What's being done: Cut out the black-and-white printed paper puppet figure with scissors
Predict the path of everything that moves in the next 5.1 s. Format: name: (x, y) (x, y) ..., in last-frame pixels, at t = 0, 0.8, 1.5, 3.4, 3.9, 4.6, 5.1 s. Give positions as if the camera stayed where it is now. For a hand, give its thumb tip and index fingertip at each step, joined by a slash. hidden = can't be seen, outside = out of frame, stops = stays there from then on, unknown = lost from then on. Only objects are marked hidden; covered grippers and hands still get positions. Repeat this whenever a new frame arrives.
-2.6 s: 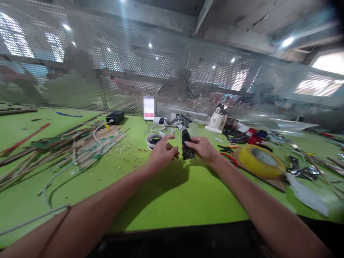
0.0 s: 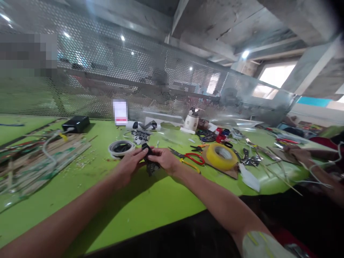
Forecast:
black-and-white paper puppet figure: (146, 150) (141, 149) (135, 147) hidden hidden (129, 141) (117, 142)
left hand: (151, 150)/(153, 149) (150, 152)/(149, 151) (141, 149)/(138, 146) unknown
right hand: (145, 159)/(147, 156) (148, 162)/(149, 166) (179, 150)/(183, 154) (192, 136)/(194, 135) (188, 133)/(188, 133) stops

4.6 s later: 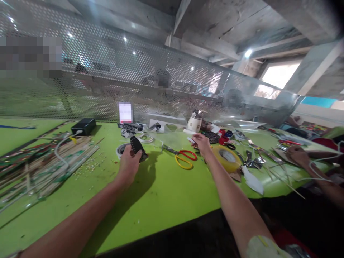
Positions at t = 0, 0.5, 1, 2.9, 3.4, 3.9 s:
black-and-white paper puppet figure: (135, 144) (124, 145) (126, 147) hidden hidden (153, 157)

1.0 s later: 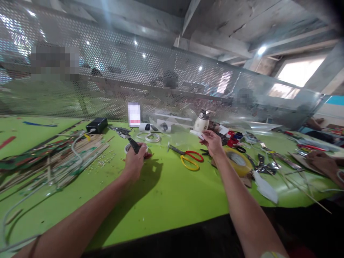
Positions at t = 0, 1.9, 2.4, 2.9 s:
black-and-white paper puppet figure: (133, 145) hidden hidden (159, 156)

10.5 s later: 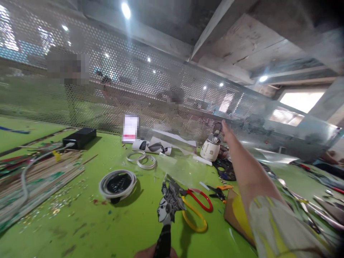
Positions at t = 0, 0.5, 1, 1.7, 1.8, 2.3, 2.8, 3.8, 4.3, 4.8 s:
black-and-white paper puppet figure: hidden hidden (166, 231) (161, 241) (164, 233) (170, 230) (164, 217) (157, 216) (150, 214) (145, 210)
scissors with red and yellow handles: (192, 203) (192, 203) (192, 203) (192, 203) (192, 203) (192, 203) (192, 203) (190, 209) (202, 210) (185, 212)

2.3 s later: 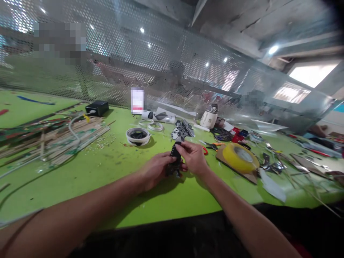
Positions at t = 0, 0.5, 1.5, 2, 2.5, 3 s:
black-and-white paper puppet figure: (177, 150) (172, 146) (167, 146) (163, 145) (159, 142) (165, 147)
scissors with red and yellow handles: (204, 150) (204, 150) (190, 149) (198, 143) (187, 144) (192, 151)
left hand: (178, 158)/(183, 157) (177, 160)/(179, 151) (173, 151)/(172, 149) (168, 150)/(165, 143) (165, 143)/(161, 142) (170, 149)/(166, 147)
right hand: (176, 146)/(178, 153) (184, 146)/(184, 147) (190, 153)/(190, 141) (193, 139)/(192, 141) (183, 145)/(185, 139) (204, 142)/(207, 137)

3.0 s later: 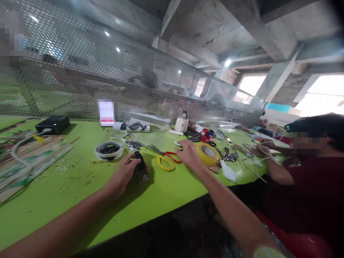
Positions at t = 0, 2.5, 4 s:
black-and-white paper puppet figure: (139, 159) (128, 151) (148, 175)
brown cardboard piece: (212, 168) (184, 152) (154, 193)
left hand: (143, 160)/(140, 159) (131, 148)/(128, 148) (151, 172)/(151, 175)
right hand: (176, 148)/(178, 143) (188, 139)/(188, 140) (191, 160)/(193, 160)

